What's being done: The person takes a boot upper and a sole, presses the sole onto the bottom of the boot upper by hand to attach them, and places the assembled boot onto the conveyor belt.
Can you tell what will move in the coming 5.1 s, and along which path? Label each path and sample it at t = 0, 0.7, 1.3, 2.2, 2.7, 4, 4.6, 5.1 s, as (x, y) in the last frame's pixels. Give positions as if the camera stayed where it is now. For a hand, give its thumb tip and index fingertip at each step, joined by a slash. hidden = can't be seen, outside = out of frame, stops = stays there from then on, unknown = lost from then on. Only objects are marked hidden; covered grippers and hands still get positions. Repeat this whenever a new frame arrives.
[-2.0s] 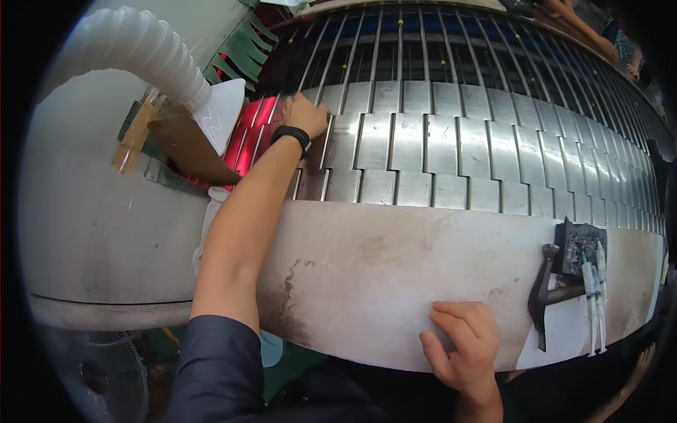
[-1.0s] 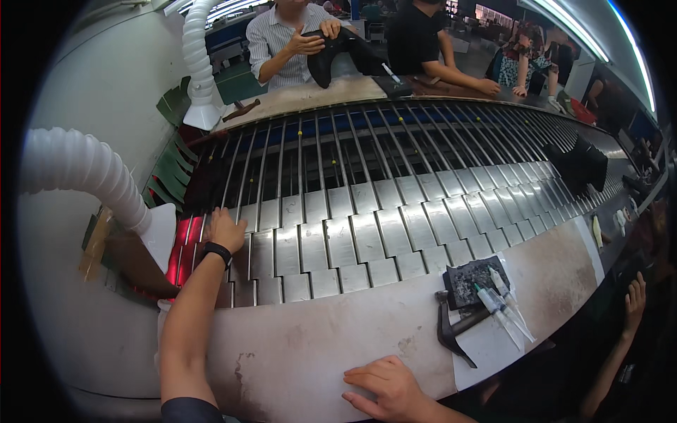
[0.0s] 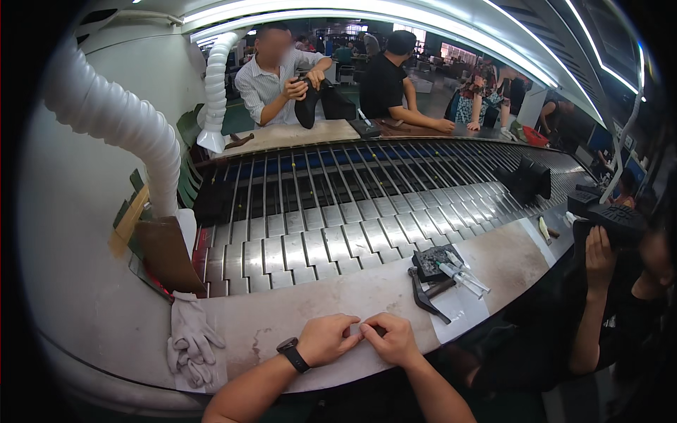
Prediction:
left hand: (359, 334)/(358, 319) (357, 333)/(356, 319) (353, 333)/(353, 319) (350, 336)/(349, 321) (343, 335)/(341, 321) (339, 338)/(330, 331) stops
right hand: (363, 324)/(366, 323) (361, 325)/(363, 322) (356, 327)/(358, 324) (352, 332)/(355, 332) (481, 187)/(509, 128) (326, 307)/(331, 312) stops

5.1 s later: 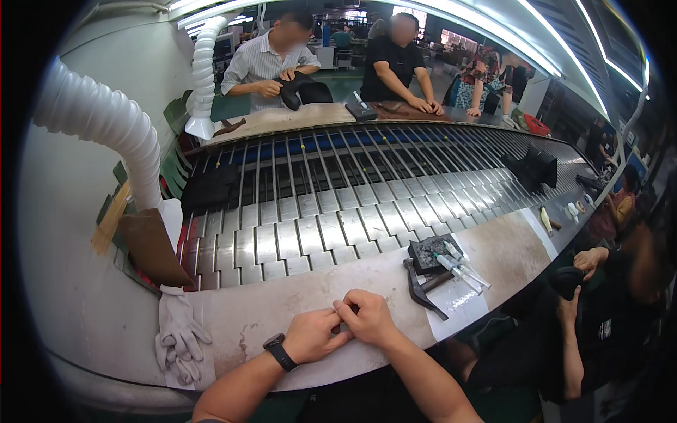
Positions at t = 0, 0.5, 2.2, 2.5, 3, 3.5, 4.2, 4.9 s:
left hand: (351, 331)/(342, 321) (354, 339)/(341, 322) (345, 338)/(331, 326) (341, 335)/(337, 322) (341, 332)/(335, 325) (337, 335)/(329, 328) (327, 334)/(321, 326) (316, 334)/(315, 328)
right hand: (337, 299)/(346, 307) (334, 300)/(343, 306) (326, 302)/(335, 307) (340, 267)/(356, 235) (316, 280)/(316, 271) (317, 289)/(319, 287) (304, 295)/(309, 294) (296, 299)/(301, 298)

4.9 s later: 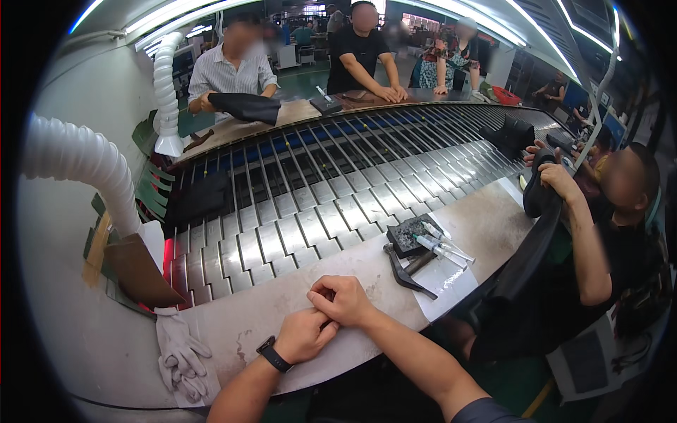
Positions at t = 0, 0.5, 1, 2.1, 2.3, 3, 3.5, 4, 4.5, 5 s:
left hand: (336, 323)/(333, 317) (336, 329)/(329, 320) (328, 326)/(324, 323) (318, 329)/(316, 328) (319, 328)/(315, 327) (312, 329)/(311, 327) (311, 329)/(311, 326) (315, 331)/(314, 327) (194, 292)/(192, 286) (183, 260)/(176, 253)
right hand: (310, 291)/(314, 289) (305, 294)/(309, 292) (301, 296)/(307, 295) (296, 302)/(300, 299) (294, 302)/(299, 300) (286, 301)/(293, 300) (287, 301)/(293, 299) (291, 301)/(295, 300) (336, 337)/(335, 328) (329, 361)/(326, 344)

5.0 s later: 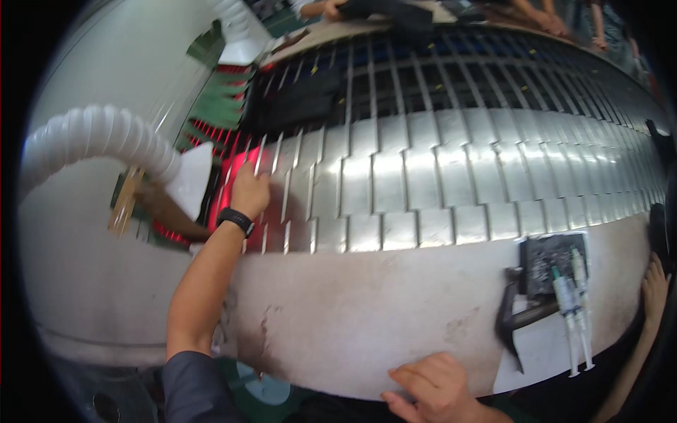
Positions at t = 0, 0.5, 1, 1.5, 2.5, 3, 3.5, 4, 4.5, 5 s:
black rubber sole: hidden hidden (319, 189) outside (281, 419) (207, 422) outside outside (297, 411) outside
left hand: (257, 180)/(251, 170) (232, 167)/(224, 163) (332, 208)/(324, 192) outside/(196, 334) outside/(272, 413) (180, 408)/(185, 355) outside outside/(270, 419) outside/(298, 403) outside
right hand: (385, 391)/(393, 374) (372, 369)/(383, 356) (375, 313)/(406, 266) (321, 422)/(326, 399) outside outside/(214, 405) outside outside outside/(310, 403) outside

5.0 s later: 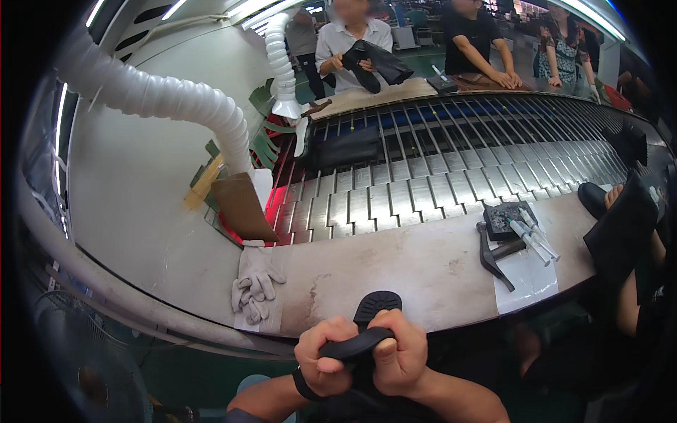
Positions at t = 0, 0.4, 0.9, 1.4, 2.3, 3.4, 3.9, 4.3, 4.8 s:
black rubber sole: (365, 333) (376, 254) (372, 265) stops
tall black boot upper: (338, 149) (338, 149) (338, 149) (341, 152) (364, 146) (436, 381) (439, 385) (429, 382) (442, 386)
left hand: (326, 369)/(349, 341) (346, 188)/(359, 204) (343, 182)/(331, 180) (317, 151)/(295, 147) (353, 181)/(328, 150) (448, 355)/(415, 288) (433, 370)/(430, 319) (428, 359)/(420, 292) (426, 361)/(422, 318)
right hand: (374, 335)/(369, 326) (400, 230)/(413, 212) (406, 305)/(411, 281) (400, 326)/(406, 298) (409, 313)/(414, 269) (464, 360)/(455, 335) (465, 366)/(435, 356) (460, 368)/(445, 356) (456, 364)/(439, 358)

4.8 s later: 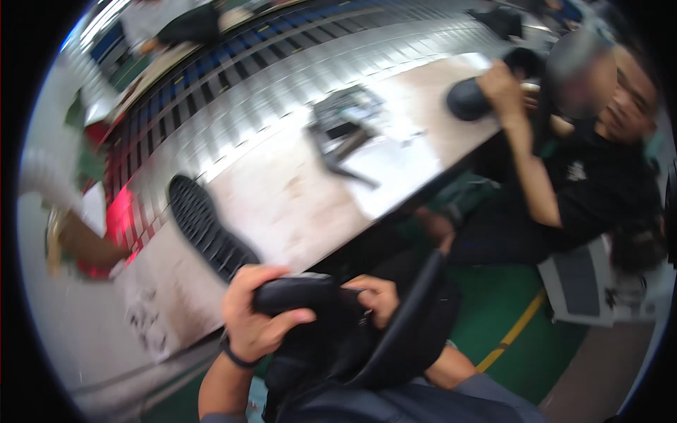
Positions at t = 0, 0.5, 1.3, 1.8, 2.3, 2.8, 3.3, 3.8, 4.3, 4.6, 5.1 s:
black rubber sole: (209, 231) (209, 231) (222, 260) (219, 267) (165, 219) stops
tall black boot upper: (354, 328) (357, 305) (364, 302) (349, 310) (319, 216) (240, 162) (202, 276) (204, 251) (242, 69) (413, 298) (366, 298)
left hand: (315, 313)/(279, 267) (290, 244)/(261, 185) (163, 195)/(171, 188) (164, 198)/(177, 196) (275, 318)/(197, 217) (234, 270)/(221, 243) (154, 310)/(175, 263) (145, 309)/(166, 263) (304, 356)/(269, 298) (445, 403)/(472, 356) (278, 224)/(257, 187)
right hand: (360, 288)/(342, 287) (380, 286)/(359, 281) (372, 268)/(331, 282) (371, 252)/(313, 285) (316, 242)/(318, 199) (230, 244)/(238, 216) (262, 246)/(253, 209) (261, 247)/(265, 196) (308, 255)/(282, 255) (335, 278)/(308, 289) (347, 266)/(318, 283)

